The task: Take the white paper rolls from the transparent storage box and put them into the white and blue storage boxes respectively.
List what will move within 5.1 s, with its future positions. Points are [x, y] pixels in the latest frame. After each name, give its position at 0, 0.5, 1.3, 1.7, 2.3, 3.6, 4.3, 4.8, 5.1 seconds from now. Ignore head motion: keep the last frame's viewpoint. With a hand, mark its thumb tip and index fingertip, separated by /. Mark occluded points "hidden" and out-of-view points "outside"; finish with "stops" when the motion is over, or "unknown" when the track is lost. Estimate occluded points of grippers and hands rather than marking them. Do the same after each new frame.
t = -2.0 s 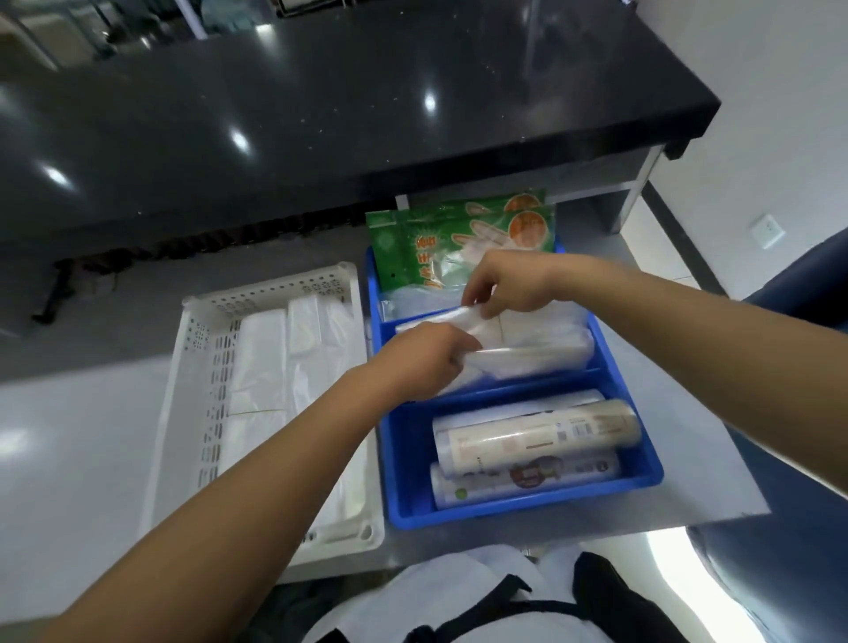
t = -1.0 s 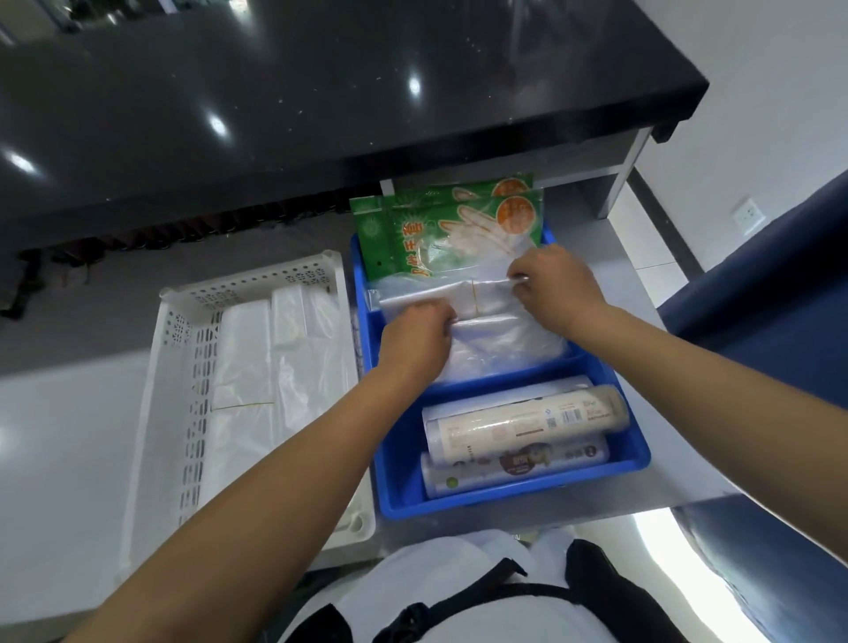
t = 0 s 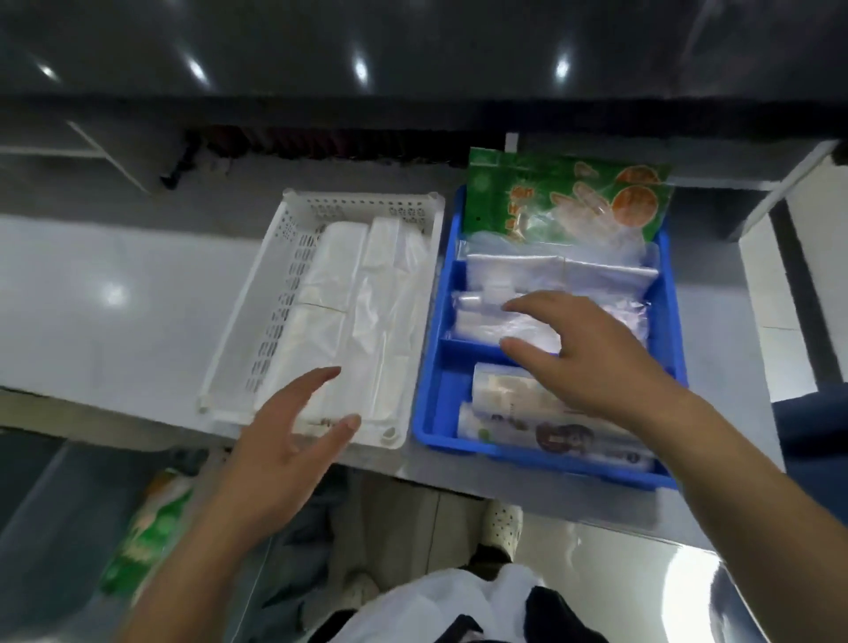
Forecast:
long white banded bag bundle: hidden [181, 542] [181, 542] [174, 540] [191, 524] [134, 451] [8, 599] outside [285, 623]
short white banded bag bundle: hidden hidden [208, 570] [208, 570] [207, 564] [180, 550] [3, 596] [67, 583] [163, 510]
left hand: [357, 419]/[340, 364] outside/[90, 596] outside [81, 627]/[85, 606] [127, 626]/[140, 604] [128, 575]/[143, 561] outside outside [42, 600]/[92, 541]
right hand: [500, 340]/[498, 301] outside/[154, 614] [40, 612]/[62, 567] [162, 552]/[164, 527] [172, 527]/[179, 522] [110, 462]/[117, 447] outside outside outside/[280, 618]

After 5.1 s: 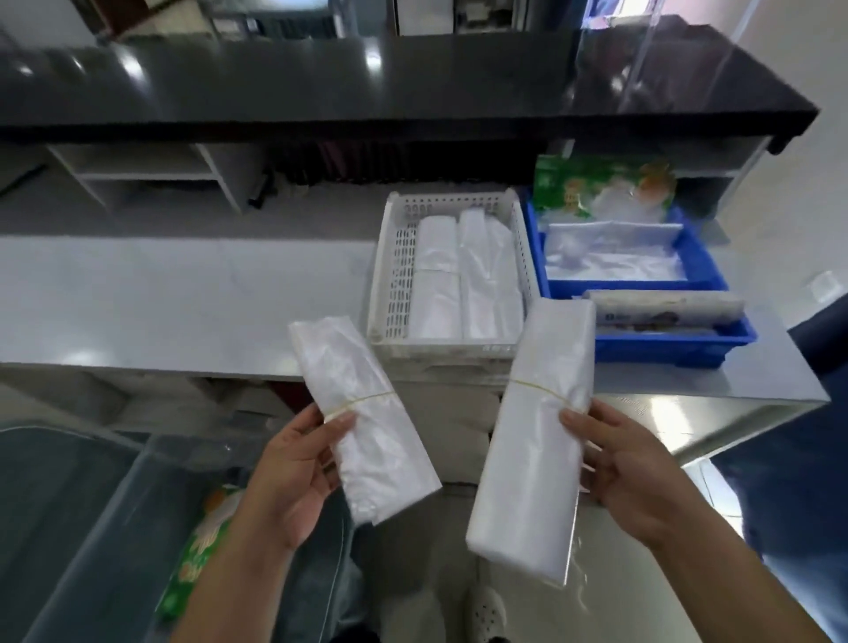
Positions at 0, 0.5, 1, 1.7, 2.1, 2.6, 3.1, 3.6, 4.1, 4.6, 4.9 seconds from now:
long white banded bag bundle: [535, 427] [473, 282] [408, 274] stops
short white banded bag bundle: [363, 414] [349, 321] [341, 268] [569, 254] [737, 221] [659, 196] [599, 230] [608, 248] [606, 240] [600, 232] [600, 232]
translucent white banded bag bundle: [613, 236] [613, 236] [613, 236] [613, 236] [613, 236] [613, 236] [626, 257] [620, 258] [605, 249] stops
left hand: [352, 427]/[356, 403] [338, 311]/[344, 299] [322, 246]/[331, 240] [553, 224]/[567, 209] [616, 224]/[621, 201] [595, 237]/[603, 228] [593, 252]/[604, 243] [595, 238]/[615, 235] [577, 237]/[582, 224] [602, 257]/[577, 230] [597, 320]/[548, 287]
right hand: [556, 424]/[545, 407] [487, 277]/[484, 267] [411, 269]/[419, 271] [591, 222]/[589, 221] [783, 190]/[782, 169] [707, 161]/[688, 154] [637, 200]/[615, 208] [614, 229]/[603, 232] [667, 249]/[654, 235] [663, 247]/[655, 226] [638, 271]/[620, 247]

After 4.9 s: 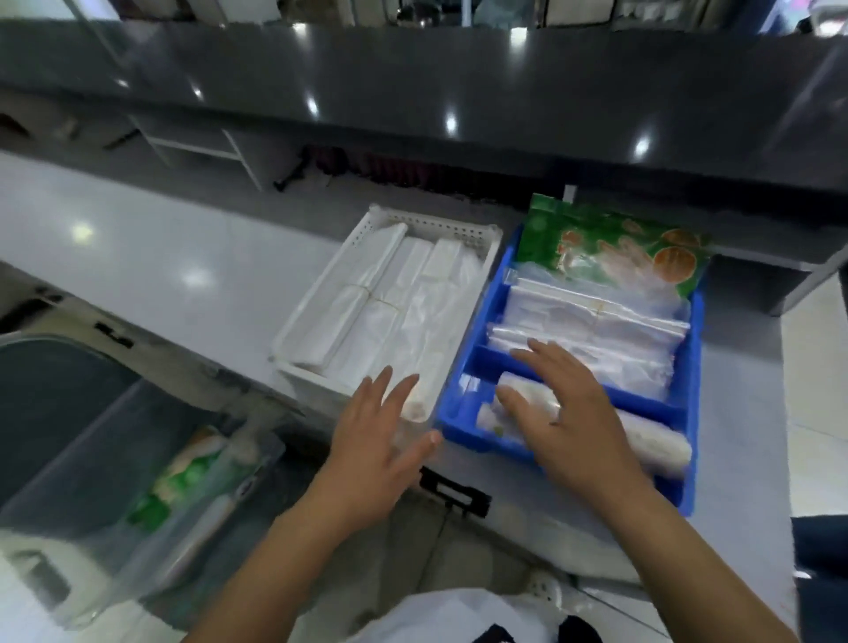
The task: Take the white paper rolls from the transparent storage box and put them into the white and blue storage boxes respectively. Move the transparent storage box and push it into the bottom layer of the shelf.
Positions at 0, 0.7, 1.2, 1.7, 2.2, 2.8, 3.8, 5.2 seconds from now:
transparent storage box: [146, 497] [146, 497] [146, 497] [147, 474] [188, 476] [152, 520] outside outside
left hand: [433, 433]/[412, 371] [117, 599]/[118, 531] [6, 602]/outside [17, 588]/outside [36, 565]/[43, 577] outside outside outside
right hand: [498, 391]/[505, 350] [135, 602]/[175, 532] [97, 506]/[128, 465] [167, 434]/[189, 408] [188, 398]/[218, 387] [173, 416]/[192, 428] outside unknown

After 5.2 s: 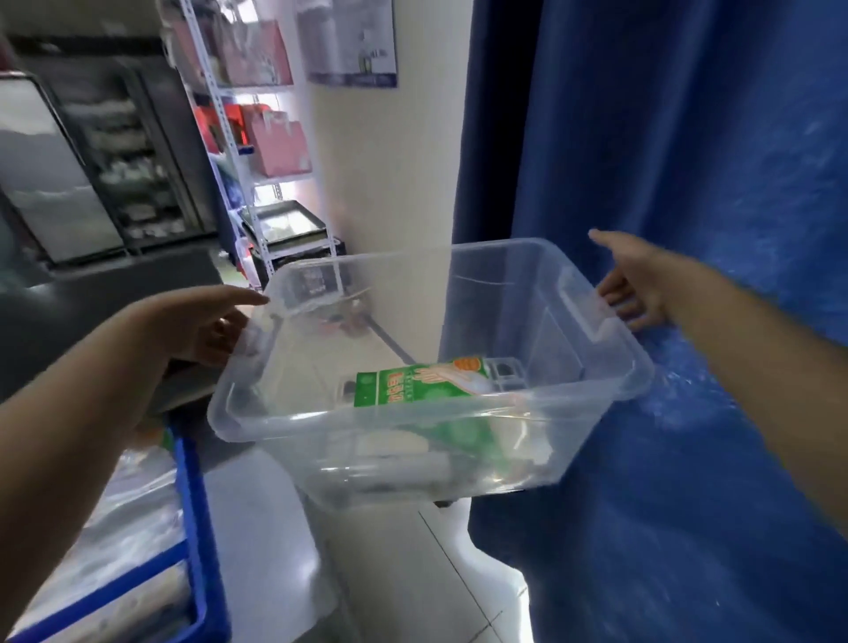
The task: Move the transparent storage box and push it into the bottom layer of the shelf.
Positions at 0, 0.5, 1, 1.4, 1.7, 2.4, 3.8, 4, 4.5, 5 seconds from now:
transparent storage box: [431, 371] [424, 265] [347, 241] [326, 205] [329, 214] [247, 236] [136, 205] [142, 198] [168, 204] [175, 217]
left hand: [270, 308]/[255, 334] [243, 215]/[244, 275] [198, 203]/[204, 246] [234, 200]/[229, 222] [255, 225]/[254, 240] [184, 253]/[189, 256] [96, 212]/[96, 212] [110, 204]/[108, 203] [147, 201]/[147, 203] [179, 207]/[179, 207]
right hand: [585, 236]/[591, 304] [473, 171]/[492, 220] [384, 161]/[404, 199] [371, 178]/[385, 200] [370, 198]/[378, 210] [280, 212]/[286, 221] [182, 197]/[180, 201] [186, 194]/[183, 196] [201, 206]/[195, 206] [177, 222]/[173, 223]

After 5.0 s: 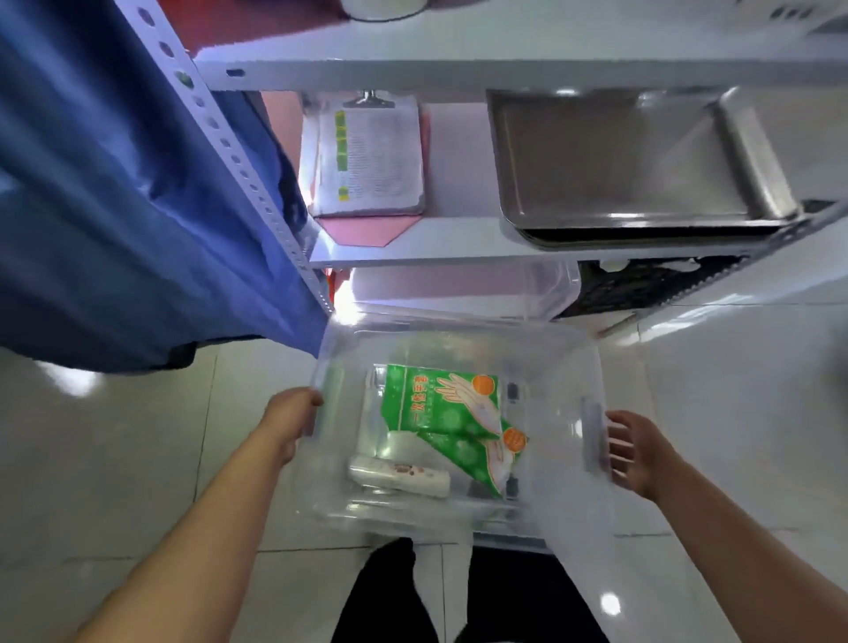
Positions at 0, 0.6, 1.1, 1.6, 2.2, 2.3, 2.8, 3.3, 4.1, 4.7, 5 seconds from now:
transparent storage box: [453, 427] [475, 401] [480, 383] [456, 385] [449, 372] [450, 372] [447, 364] [446, 359] [458, 330] [453, 314] [444, 318]
left hand: [317, 405]/[324, 403] [407, 317]/[404, 300] [447, 316]/[440, 282] [418, 426]/[397, 442] [396, 478]/[391, 442] [396, 473]/[391, 437] [385, 456]/[382, 421] [374, 442]/[374, 405] [403, 403]/[393, 384] [403, 347]/[396, 333] [412, 343]/[388, 319]
right hand: [601, 420]/[594, 435] [535, 490]/[534, 487] [499, 483]/[495, 476] [483, 457]/[473, 448] [481, 472]/[470, 465] [480, 469]/[474, 465] [518, 435]/[527, 422] [510, 446]/[519, 430] [533, 389]/[524, 379] [510, 354]/[504, 337] [503, 345]/[498, 323]

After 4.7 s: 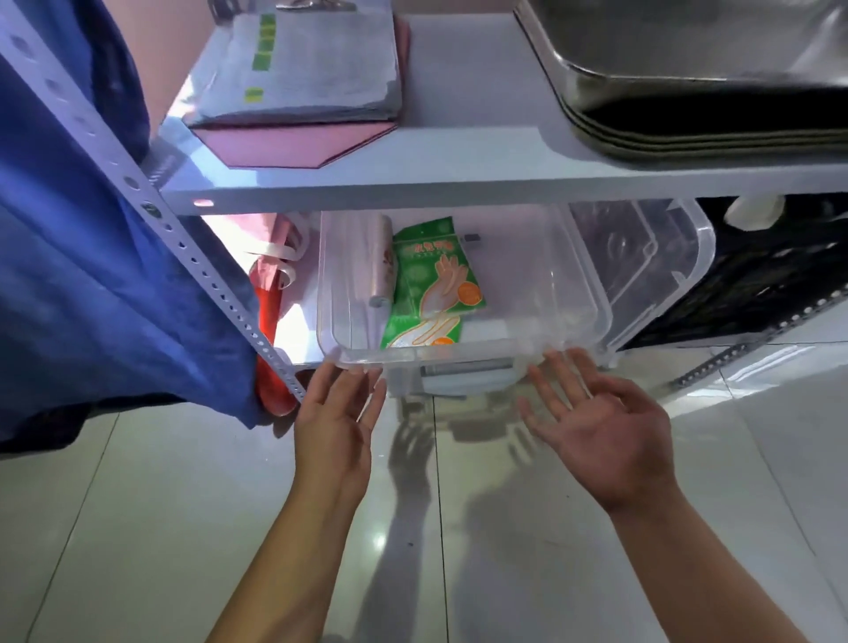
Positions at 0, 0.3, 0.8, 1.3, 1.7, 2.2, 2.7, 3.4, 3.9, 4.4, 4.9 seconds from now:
transparent storage box: [461, 285] [441, 300] [452, 332] stops
transparent box lid: [643, 265] [643, 265] [625, 286] [620, 294] [631, 310] [642, 358] [634, 445] [570, 438] [456, 315] [438, 309] [436, 294]
left hand: [362, 374]/[349, 348] [382, 371]/[332, 319] [397, 405]/[340, 353] [383, 380]/[372, 344] [394, 342]/[387, 334] [393, 341]/[381, 328] [353, 356]/[346, 341] [332, 363]/[352, 350] [268, 372]/[296, 358] [304, 365]/[282, 331] [301, 345]/[282, 322]
right hand: [587, 380]/[568, 346] [568, 362]/[550, 323] [616, 314]/[632, 300] [635, 321]/[641, 314] [643, 350]/[646, 345] [675, 470]/[686, 422] [659, 554]/[658, 497] [536, 550]/[471, 492] [398, 401]/[364, 354] [592, 350]/[601, 322] [572, 332]/[567, 313]

